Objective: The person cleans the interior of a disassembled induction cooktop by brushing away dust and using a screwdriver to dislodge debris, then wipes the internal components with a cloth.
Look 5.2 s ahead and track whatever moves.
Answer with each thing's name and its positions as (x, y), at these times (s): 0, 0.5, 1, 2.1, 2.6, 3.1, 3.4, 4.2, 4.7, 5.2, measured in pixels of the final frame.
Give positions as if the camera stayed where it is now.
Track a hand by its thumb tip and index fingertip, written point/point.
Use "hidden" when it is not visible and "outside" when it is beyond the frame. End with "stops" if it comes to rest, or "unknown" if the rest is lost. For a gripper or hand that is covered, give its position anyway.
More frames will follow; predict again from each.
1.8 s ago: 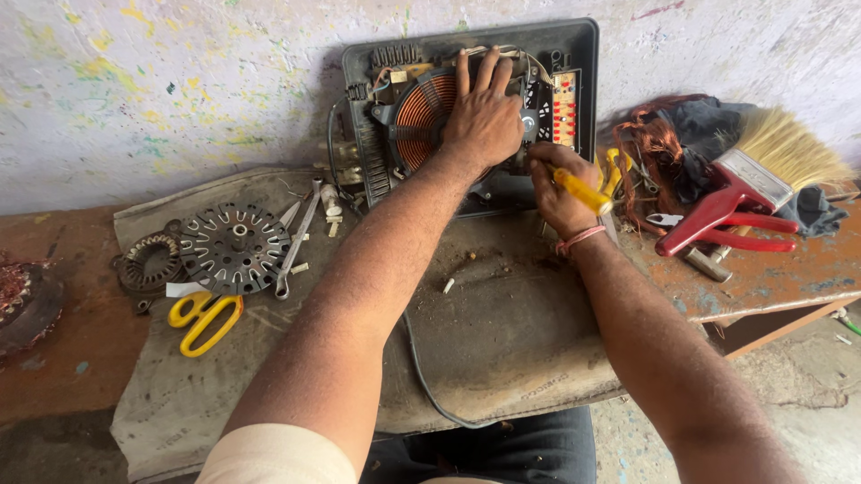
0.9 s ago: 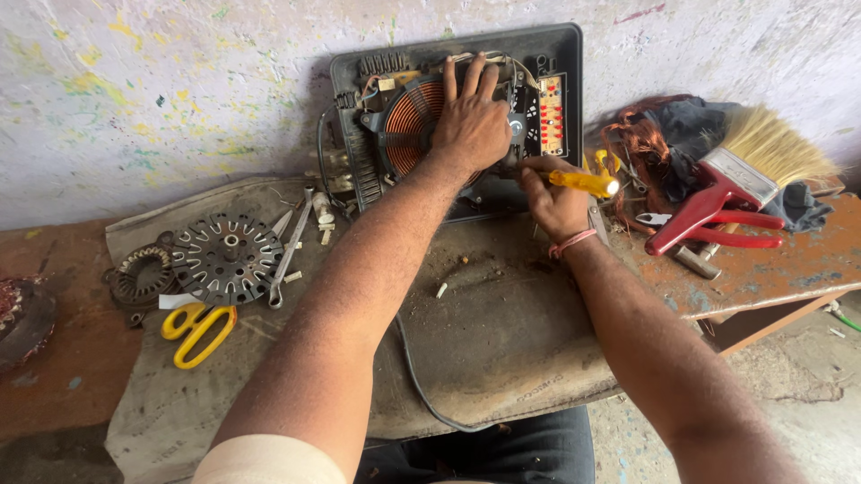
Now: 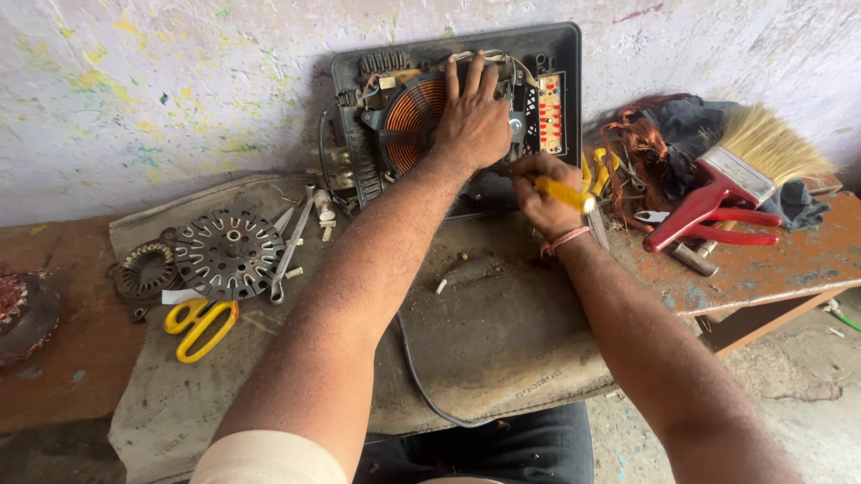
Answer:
yellow-handled screwdriver: (549, 187) (542, 189) (553, 180) (550, 246) stops
wide red-handled paintbrush: (733, 179) (733, 179) (733, 179) (733, 179) (727, 186) (614, 130) (546, 123) (558, 129) (554, 106) (541, 113)
left hand: (501, 119)/(496, 119) (493, 112)/(492, 106) (363, 171)/(345, 145) (365, 181)/(351, 160) (372, 182)/(356, 162) stops
right hand: (524, 174)/(516, 171) (520, 168)/(514, 161) (521, 173)/(518, 164) (677, 212)/(660, 174) (705, 216)/(702, 188) (595, 137)/(625, 118) (530, 125)/(550, 95) (533, 136)/(539, 113) (540, 117)/(556, 77) (531, 125)/(538, 95)

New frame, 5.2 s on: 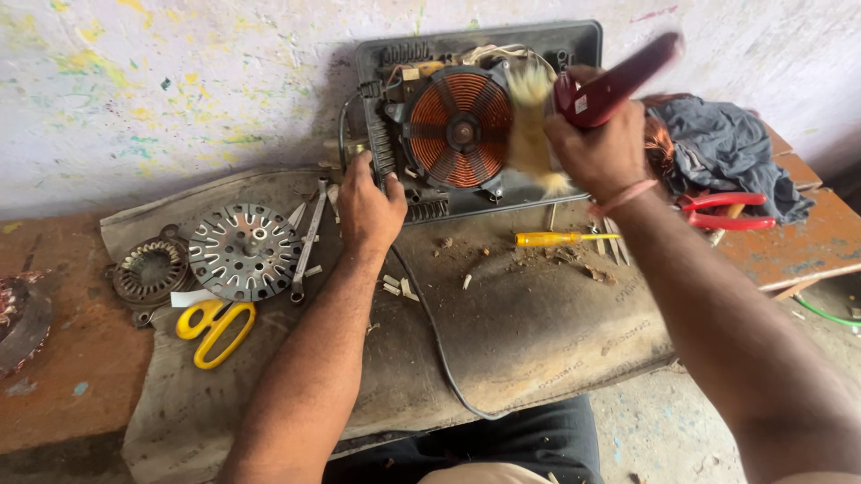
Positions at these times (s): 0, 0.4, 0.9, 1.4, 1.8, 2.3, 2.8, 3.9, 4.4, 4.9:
yellow-handled screwdriver: (566, 238) (566, 238) (566, 238) (566, 238) (566, 238) (566, 238) (566, 238) (599, 104) (557, 93) (543, 76)
wide red-handled paintbrush: (576, 102) (572, 93) (575, 97) (564, 80) (608, 52) (728, 61) (742, 169) (750, 167) stops
right hand: (561, 114)/(569, 84) (561, 105)/(560, 95) (553, 97)/(555, 84) (544, 93)/(548, 82) (594, 69)/(605, 21) (687, 70)/(701, 41) (733, 151)/(716, 132) (553, 93)/(552, 92) (519, 88)/(517, 83) (514, 79)/(513, 68)

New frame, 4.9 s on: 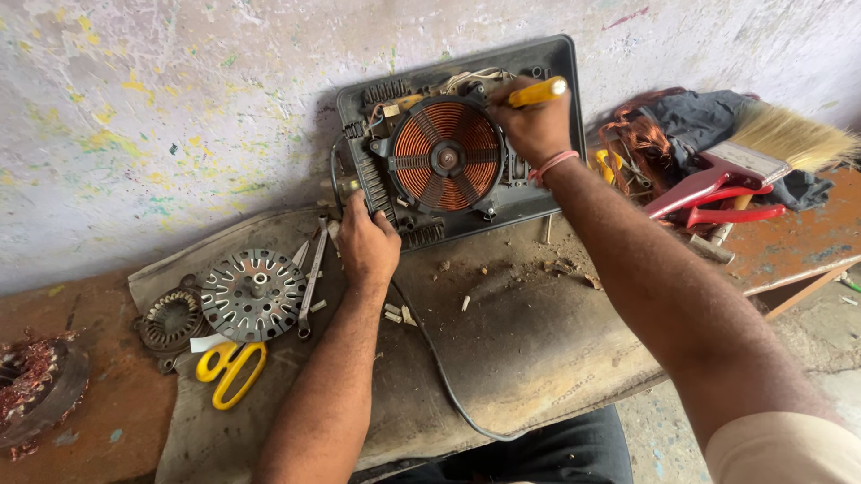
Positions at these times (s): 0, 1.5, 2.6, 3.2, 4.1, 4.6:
yellow-handled screwdriver: (521, 98) (539, 95) (531, 105) (523, 89) stops
right hand: (494, 104)/(492, 95) (511, 99)/(504, 95) (494, 104)/(491, 101) (488, 102)/(487, 98) (492, 86)/(492, 95) (489, 85)/(490, 94)

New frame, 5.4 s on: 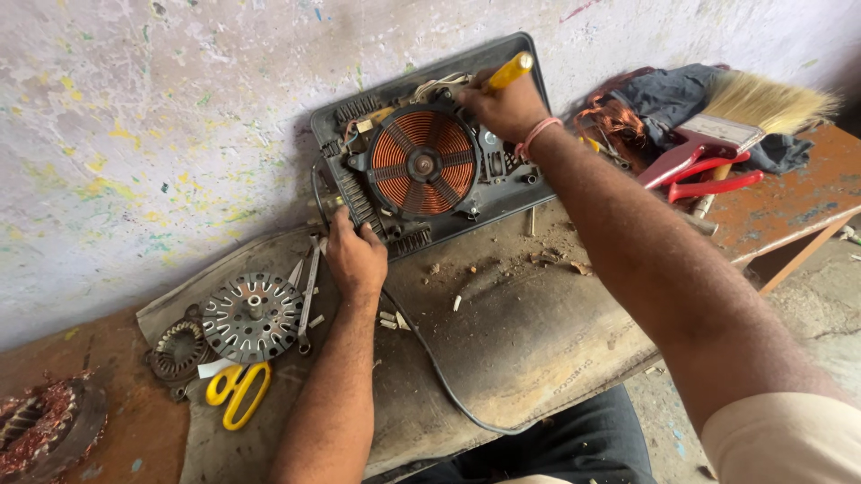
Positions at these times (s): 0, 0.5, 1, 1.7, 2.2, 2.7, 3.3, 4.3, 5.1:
yellow-handled screwdriver: (496, 81) (510, 88) (465, 102) (499, 71) (481, 81) (503, 63) (500, 79) (504, 90) (498, 95)
right hand: (459, 96)/(460, 98) (472, 85)/(472, 92) (443, 92)/(456, 106) (461, 81)/(463, 93) (461, 80)/(467, 87) (456, 72)/(466, 77) (465, 80)/(467, 94) (473, 91)/(470, 99) (470, 95)/(470, 99)

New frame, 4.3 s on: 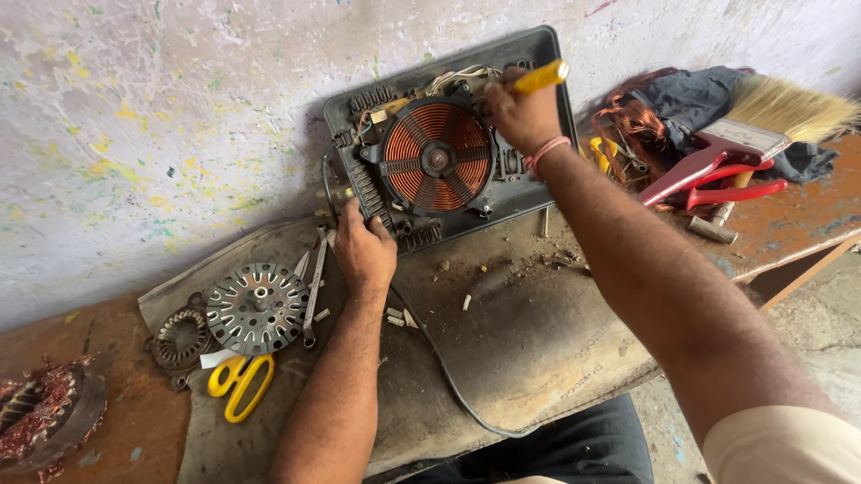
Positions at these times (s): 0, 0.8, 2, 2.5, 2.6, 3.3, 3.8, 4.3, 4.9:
yellow-handled screwdriver: (523, 83) (517, 88) (546, 84) (531, 101) (526, 103) (540, 84) (529, 87) (528, 82) (629, 178)
right hand: (492, 83)/(488, 91) (488, 86)/(487, 91) (512, 75)/(507, 85) (498, 91)/(499, 102) (498, 93)/(498, 103) (503, 80)/(504, 92) (495, 81)/(500, 97) (495, 82)/(496, 92) (587, 143)/(582, 151)

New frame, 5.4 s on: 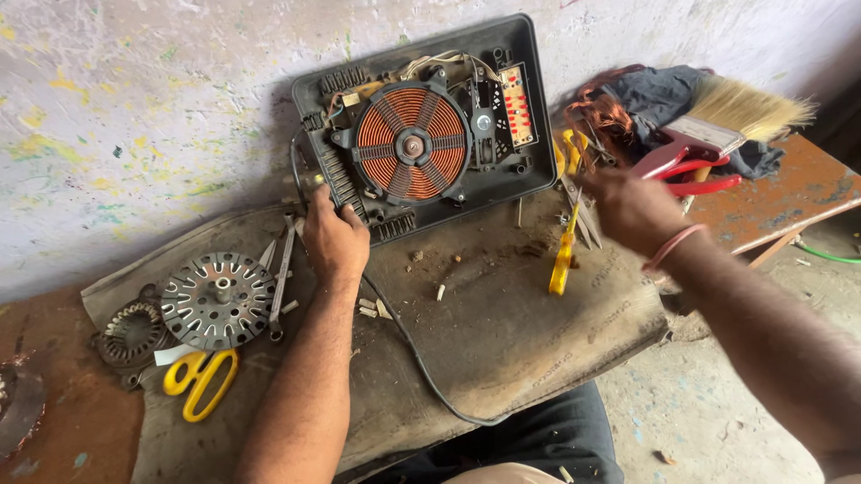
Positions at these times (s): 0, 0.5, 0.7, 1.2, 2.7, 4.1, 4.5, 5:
wide red-handled paintbrush: (696, 138) (690, 140) (737, 61) (504, 107) (436, 122) (372, 135) (604, 42) (661, 137)
right hand: (610, 194)/(589, 172) (667, 157)/(667, 141) (690, 87)/(711, 65) (496, 115)/(518, 91) (435, 120)/(446, 106) (367, 140)/(381, 113) (611, 54)/(613, 35) (640, 129)/(625, 123)

